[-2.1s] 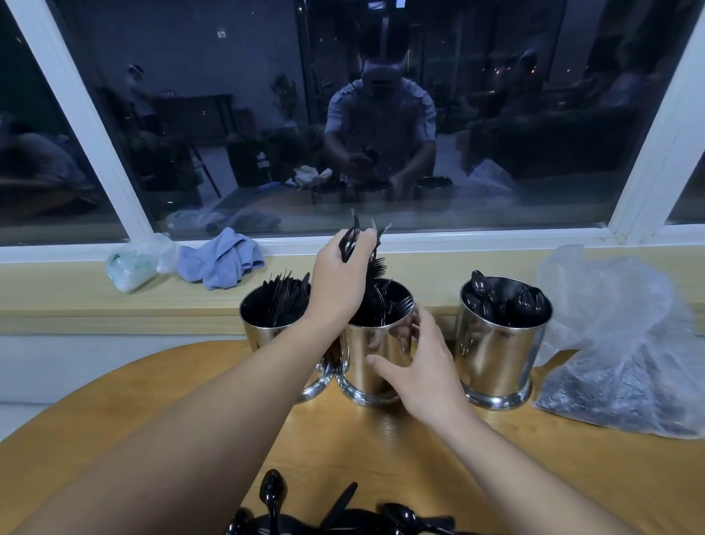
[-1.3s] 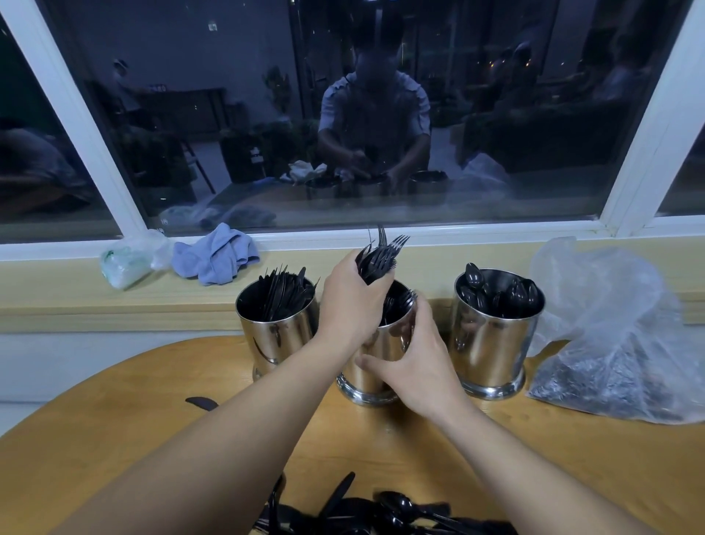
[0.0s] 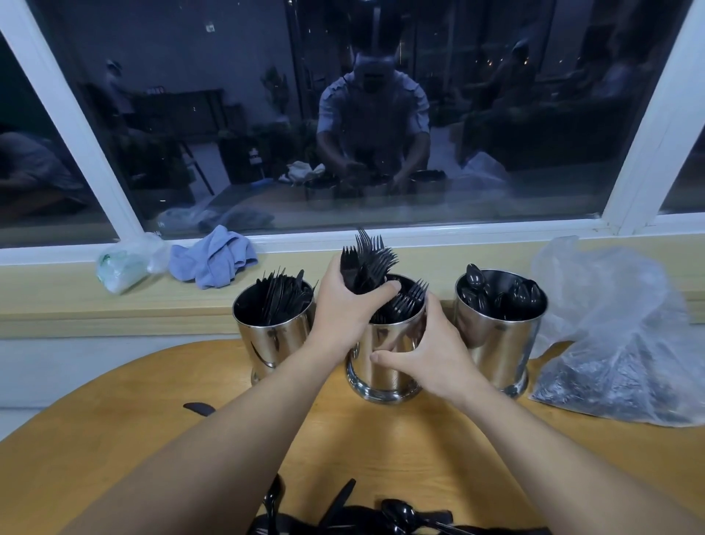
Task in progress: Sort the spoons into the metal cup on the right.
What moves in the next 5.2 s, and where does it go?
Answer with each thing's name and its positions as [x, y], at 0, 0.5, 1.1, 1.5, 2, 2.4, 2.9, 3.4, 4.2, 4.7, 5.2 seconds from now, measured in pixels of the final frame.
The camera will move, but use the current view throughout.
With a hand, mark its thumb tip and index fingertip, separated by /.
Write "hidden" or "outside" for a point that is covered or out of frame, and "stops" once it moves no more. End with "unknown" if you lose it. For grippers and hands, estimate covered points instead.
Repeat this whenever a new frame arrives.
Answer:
bunch of black plastic forks: [368, 267] [369, 264] [375, 274] [374, 272] [394, 287] [387, 285] [387, 292] [380, 294] [404, 299] [386, 295] [386, 295]
black plastic fork: hidden hidden hidden hidden hidden hidden hidden hidden hidden [391, 272] [425, 279]
left hand: [395, 284]/[373, 264] [395, 271]/[378, 249] [416, 277]/[370, 221] [393, 263]/[386, 244] [407, 270]/[406, 239] [373, 268]/[388, 249] [368, 270]/[382, 266] [386, 282]/[377, 251] [403, 290]/[410, 283] [403, 267]/[406, 266] [382, 307]/[384, 305]
right hand: [378, 358]/[404, 301] [372, 358]/[404, 298] [372, 359]/[403, 297] [371, 358]/[402, 297] [369, 358]/[405, 293] [373, 356]/[403, 314] [371, 357]/[402, 306] [371, 367]/[413, 300] [386, 350]/[423, 293] [389, 350]/[426, 295] [452, 262]/[445, 274]

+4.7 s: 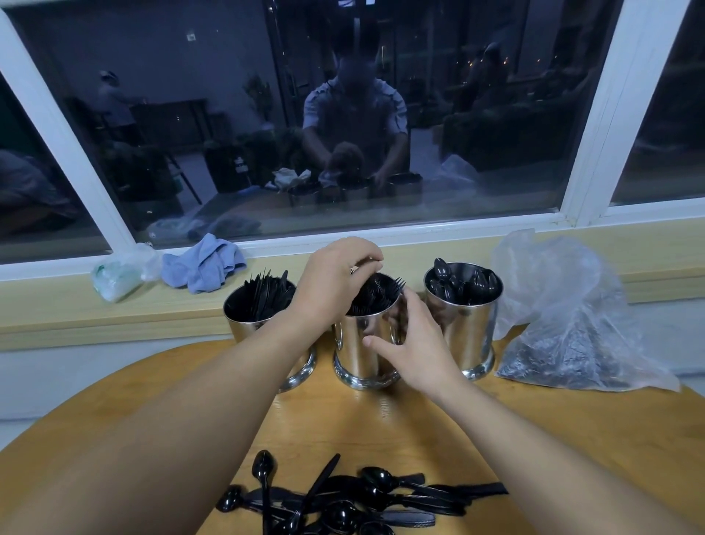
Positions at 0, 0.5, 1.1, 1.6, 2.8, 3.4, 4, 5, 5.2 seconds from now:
black plastic fork: [363, 268] [392, 272] [387, 278] hidden hidden hidden hidden hidden hidden
black plastic knife: [193, 401] [193, 401] [193, 401] [193, 401] [211, 454] outside outside hidden hidden
left hand: [374, 262]/[376, 262] [356, 299]/[356, 296] [359, 320]/[365, 319] [325, 357]/[334, 351] [190, 518]/[201, 523] outside outside outside outside
right hand: [365, 337]/[397, 287] [416, 256]/[410, 267] [390, 280]/[393, 272] [388, 335]/[381, 313] [269, 429]/[275, 437] outside outside [315, 516]/[321, 507] outside/[327, 520]

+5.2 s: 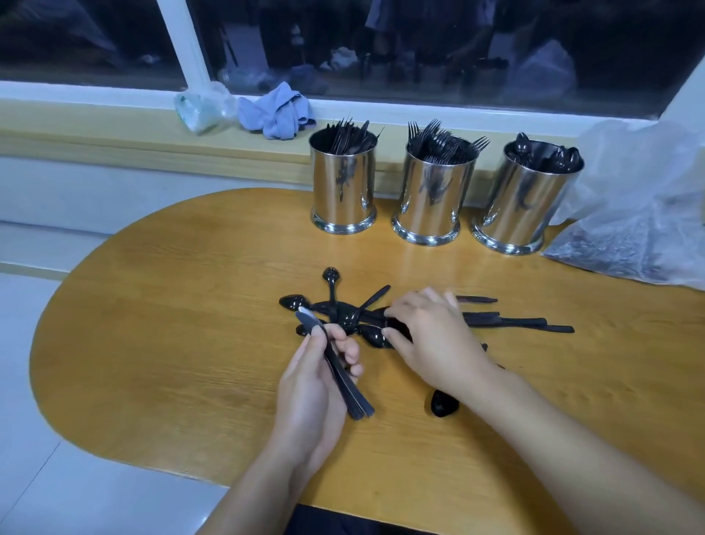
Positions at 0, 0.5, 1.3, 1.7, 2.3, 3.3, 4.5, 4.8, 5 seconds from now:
bunch of black plastic knives: [336, 364] [336, 363] [335, 367] [341, 366] [324, 366] [331, 352] [308, 372] [286, 368] [283, 367]
black plastic knife: hidden hidden [400, 316] [382, 302] [325, 366] hidden hidden hidden hidden
black plastic knife: hidden hidden hidden [389, 320] [412, 318] [356, 342] hidden hidden hidden
left hand: [320, 328]/[341, 335] [323, 330]/[352, 328] [322, 336]/[348, 329] [337, 330]/[358, 326] [325, 335]/[336, 329] [339, 316]/[353, 317] [321, 328]/[335, 332] [268, 324]/[286, 339] [262, 327]/[284, 339]
right hand: [385, 325]/[385, 313] [381, 320]/[393, 324] [423, 309]/[427, 318] [411, 332]/[411, 332] [464, 303]/[451, 305] [365, 341]/[363, 351] [334, 353]/[336, 365] [361, 315]/[360, 319] [343, 312]/[347, 315]

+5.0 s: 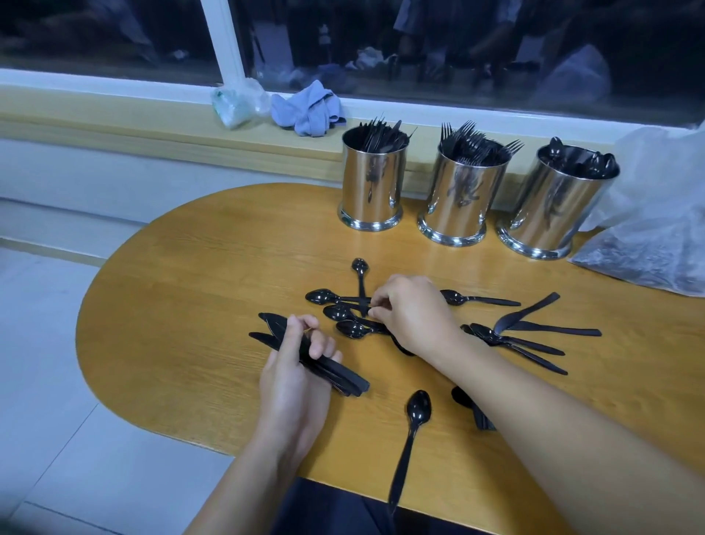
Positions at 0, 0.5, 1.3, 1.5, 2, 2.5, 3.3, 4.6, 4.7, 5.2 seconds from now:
bunch of black plastic knives: [314, 355] [317, 355] [316, 357] [372, 333] [400, 352] [391, 334] [376, 353] [422, 318] [425, 326] [391, 258]
black plastic knife: [358, 306] [371, 299] hidden hidden hidden hidden hidden hidden hidden hidden
black plastic knife: [527, 312] [527, 312] [527, 312] [527, 312] [527, 312] [523, 318] [565, 337] hidden hidden hidden
black plastic knife: [555, 329] [555, 329] [555, 329] [555, 329] [555, 329] [537, 328] [565, 342] hidden hidden hidden
left hand: [296, 315]/[316, 328] [304, 316]/[322, 326] [319, 305]/[331, 322] [401, 324]/[399, 357] [411, 360]/[422, 378] [420, 321]/[427, 344] [407, 329]/[414, 350] [413, 273]/[442, 312] [417, 276]/[464, 308] [386, 236]/[396, 257]
right hand: [370, 306]/[374, 310] [398, 301]/[404, 309] [482, 338]/[480, 346] [470, 378]/[469, 366] [411, 362]/[409, 327] [554, 325]/[540, 298] [611, 367]/[610, 358] [453, 351]/[441, 344] [435, 355]/[435, 373] [416, 282]/[423, 308]

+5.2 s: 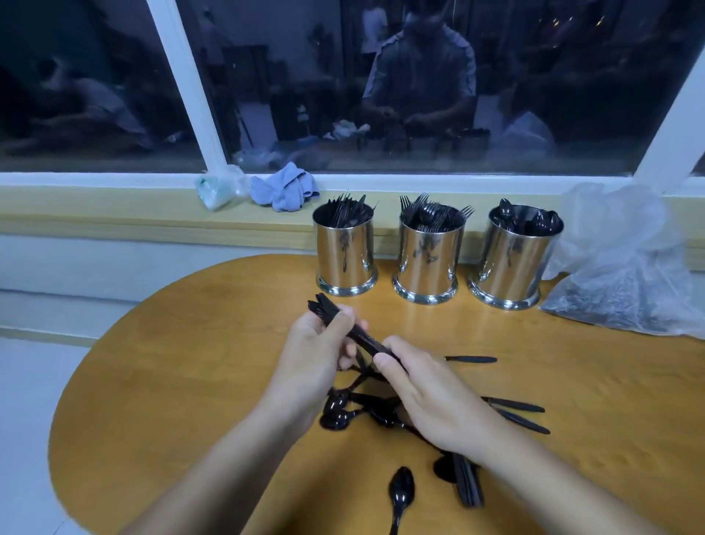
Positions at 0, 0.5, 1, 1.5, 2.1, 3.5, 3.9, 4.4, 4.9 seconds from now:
bunch of black plastic knives: [355, 332] [311, 171] [345, 205] stops
stack of black plastic spoons: [466, 477] [466, 477] [466, 477] [466, 477] [456, 443] [353, 496] [383, 489] [336, 501] [350, 500]
black plastic spoon: [493, 460] [493, 460] [493, 460] [493, 460] [493, 460] [466, 434] [392, 485] hidden hidden
black plastic spoon: [458, 437] [458, 437] [458, 437] [458, 437] [458, 437] [458, 437] [458, 437] [456, 437] [372, 489]
left hand: [348, 311]/[362, 329] [305, 151]/[305, 155] [343, 216]/[328, 214] [345, 247]/[343, 257] [407, 454]/[409, 471] [370, 447]/[381, 435] [391, 437]/[393, 432] [355, 451]/[346, 408] [357, 433]/[359, 423]
right hand: [378, 355]/[389, 379] [345, 266]/[375, 241] [345, 258]/[364, 234] [412, 335]/[413, 315] [457, 465]/[482, 474] [507, 451]/[503, 450] [405, 523]/[400, 515] [487, 468]/[487, 457] [380, 516]/[377, 532]

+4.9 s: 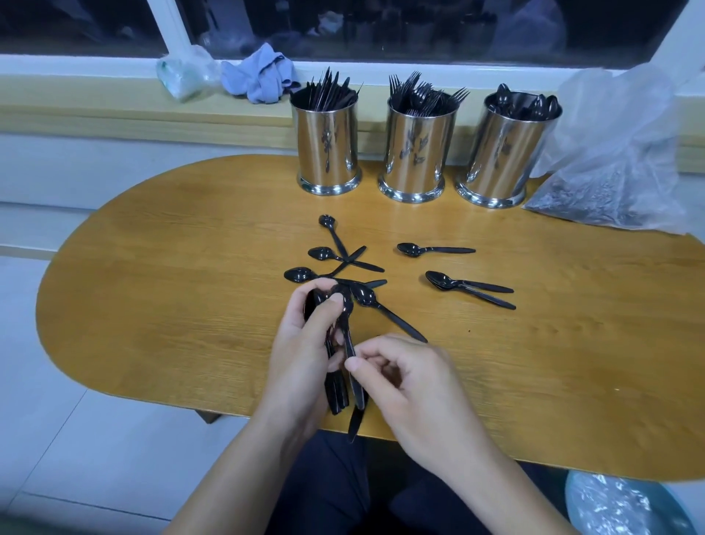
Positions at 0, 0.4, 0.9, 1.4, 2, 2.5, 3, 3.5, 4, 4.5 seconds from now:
stack of black plastic spoons: [329, 353] [323, 354] [305, 366] [302, 361] [307, 366] [324, 354] [303, 353] [301, 344] [288, 347] [286, 351]
black plastic spoon: [357, 419] [366, 384] [376, 353] [374, 350] [375, 346] [318, 348] hidden hidden hidden hidden
black plastic spoon: [349, 344] [333, 351] hidden hidden hidden hidden hidden hidden hidden hidden
black plastic spoon: [388, 312] [388, 312] [388, 312] [388, 312] [388, 312] [388, 312] [387, 307] [310, 337] hidden hidden
black plastic spoon: [366, 286] [366, 286] [366, 286] [366, 286] [366, 286] [366, 286] [366, 286] [366, 286] [337, 290] [349, 308]
black plastic spoon: [317, 277] [317, 277] [317, 277] [317, 277] [317, 277] [317, 277] [317, 277] [317, 277] [324, 278] [327, 303]
left hand: [336, 299]/[339, 292] [326, 301]/[334, 290] [326, 316]/[329, 304] [302, 301]/[310, 303] [304, 302]/[310, 313] [308, 291]/[324, 302] [298, 287]/[308, 284] [287, 276]/[302, 288] [271, 279]/[278, 268] [261, 276]/[283, 285]
right hand: [356, 361]/[353, 374] [357, 376]/[398, 388] [397, 367]/[401, 374] [404, 355]/[399, 360] [392, 357]/[390, 356] [323, 333]/[319, 343] [389, 317]/[394, 307] [307, 333]/[305, 341] [354, 288]/[355, 272] [357, 310]/[358, 307]

